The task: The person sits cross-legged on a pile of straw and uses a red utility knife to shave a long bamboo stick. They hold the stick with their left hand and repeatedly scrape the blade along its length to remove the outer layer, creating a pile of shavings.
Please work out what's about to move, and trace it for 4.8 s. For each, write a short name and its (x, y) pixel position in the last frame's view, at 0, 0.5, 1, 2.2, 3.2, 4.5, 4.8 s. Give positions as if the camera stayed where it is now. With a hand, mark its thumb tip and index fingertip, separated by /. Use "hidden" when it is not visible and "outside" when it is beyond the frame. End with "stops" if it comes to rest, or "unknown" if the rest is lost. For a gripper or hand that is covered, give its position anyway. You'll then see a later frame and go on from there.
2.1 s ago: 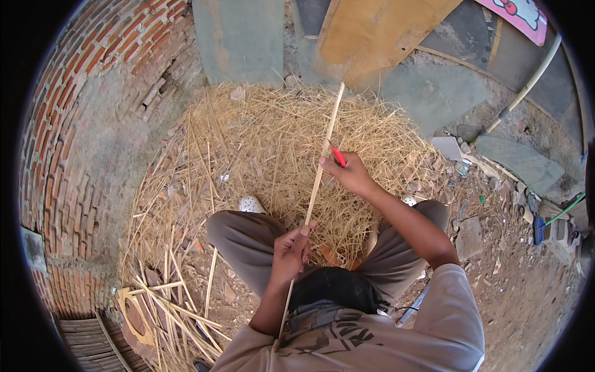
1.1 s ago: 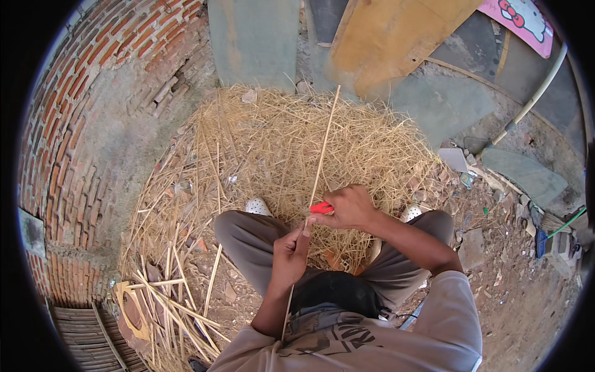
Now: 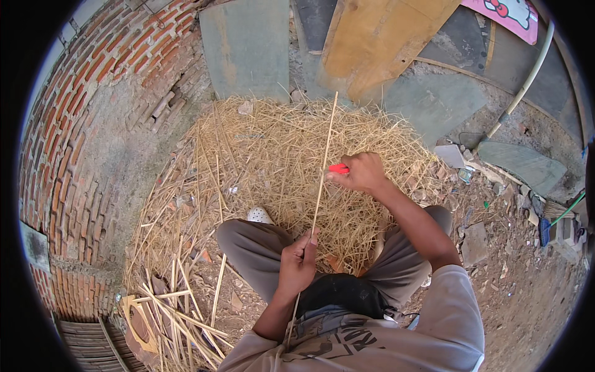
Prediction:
long bamboo stick: (316, 212) (335, 216) (314, 215) (313, 206) (320, 209) (320, 215) (322, 222)
red utility knife: (339, 169) (370, 125) (374, 131) (328, 187) (336, 177) (344, 167) (348, 159)
left hand: (316, 240)/(320, 230) (325, 257)/(331, 248) (308, 252)/(314, 240) (313, 251)/(316, 233) (311, 266)/(315, 255) (308, 277)/(311, 268) (309, 284)/(312, 276)
right hand: (328, 176)/(350, 171) (360, 124)/(377, 130) (367, 123)/(372, 145) (316, 200)/(340, 184) (323, 190)/(347, 178) (330, 175)/(353, 171) (335, 164)/(358, 162)

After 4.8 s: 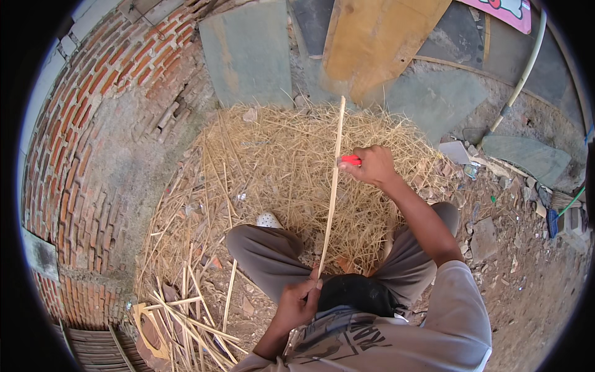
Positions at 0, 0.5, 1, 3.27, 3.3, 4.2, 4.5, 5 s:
long bamboo stick: (329, 223) (347, 239) (303, 219) (323, 202) (323, 202) (344, 229) (366, 263) (312, 211)
red utility knife: (351, 161) (384, 123) (332, 198) (342, 202) (342, 202) (378, 125) (370, 137) (354, 159)
left hand: (319, 285)/(322, 277) (323, 310)/(328, 300) (297, 265)/(308, 256) (318, 255)/(318, 233) (318, 255)/(318, 233) (327, 294)/(329, 273) (325, 319)/(333, 302) (304, 267)/(304, 246)
right hand: (339, 166)/(362, 163) (372, 118)/(384, 129) (319, 211)/(340, 198) (330, 218)/(356, 198) (330, 218)/(356, 197) (366, 127)/(385, 127) (422, 99)/(428, 117) (344, 166)/(363, 162)

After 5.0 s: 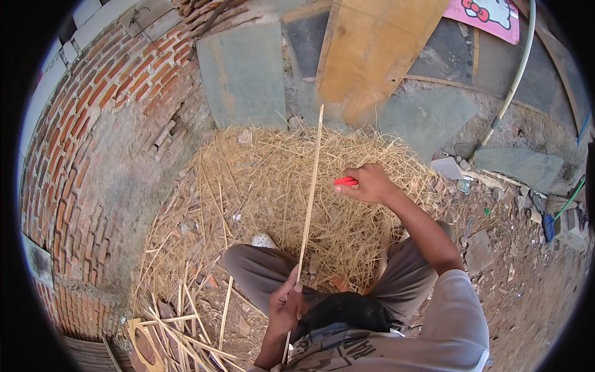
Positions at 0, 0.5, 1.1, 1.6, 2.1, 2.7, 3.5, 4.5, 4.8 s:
long bamboo stick: (306, 232) (319, 237) (316, 236) (341, 245) (313, 252) (300, 223) (307, 225) (319, 247) (314, 237)
red utility knife: (347, 182) (352, 165) (350, 173) (379, 143) (356, 179) (320, 234) (325, 209) (356, 183) (363, 177)
left hand: (299, 286)/(298, 266) (307, 295)/(308, 275) (307, 294)/(306, 274) (321, 311)/(321, 290) (305, 317)/(305, 301) (305, 274)/(299, 254) (310, 273)/(306, 254) (311, 305)/(311, 290) (308, 291)/(308, 271)
right hand: (337, 189)/(356, 184) (343, 172)/(358, 169) (340, 180)/(357, 175) (369, 144)/(384, 149) (415, 124)/(419, 140) (311, 252)/(331, 230) (316, 224)/(339, 205) (420, 109)/(430, 124) (354, 182)/(368, 182)

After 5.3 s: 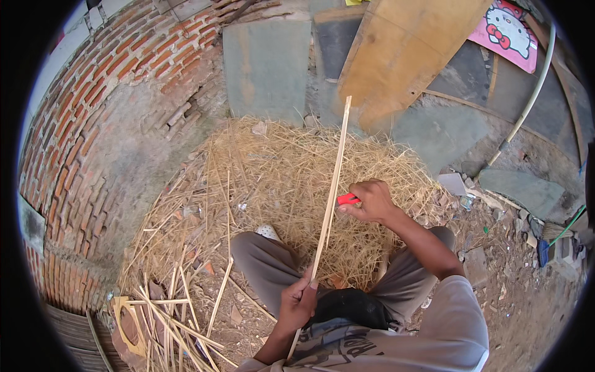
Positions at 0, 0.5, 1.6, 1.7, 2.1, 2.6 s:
long bamboo stick: (324, 229) (323, 229) (343, 229) (339, 230) (304, 236) (328, 226)
red utility knife: (348, 199) (350, 200) (376, 123) (373, 124) (424, 111) (366, 161)
left hand: (315, 283)/(315, 264) (315, 282)/(314, 263) (327, 290)/(328, 273) (325, 290)/(325, 271) (300, 297)/(301, 283) (315, 282)/(316, 266)
right hand: (339, 210)/(356, 199) (340, 212)/(358, 201) (366, 133)/(383, 128) (364, 126)/(381, 121) (420, 95)/(427, 111) (359, 164)/(368, 163)

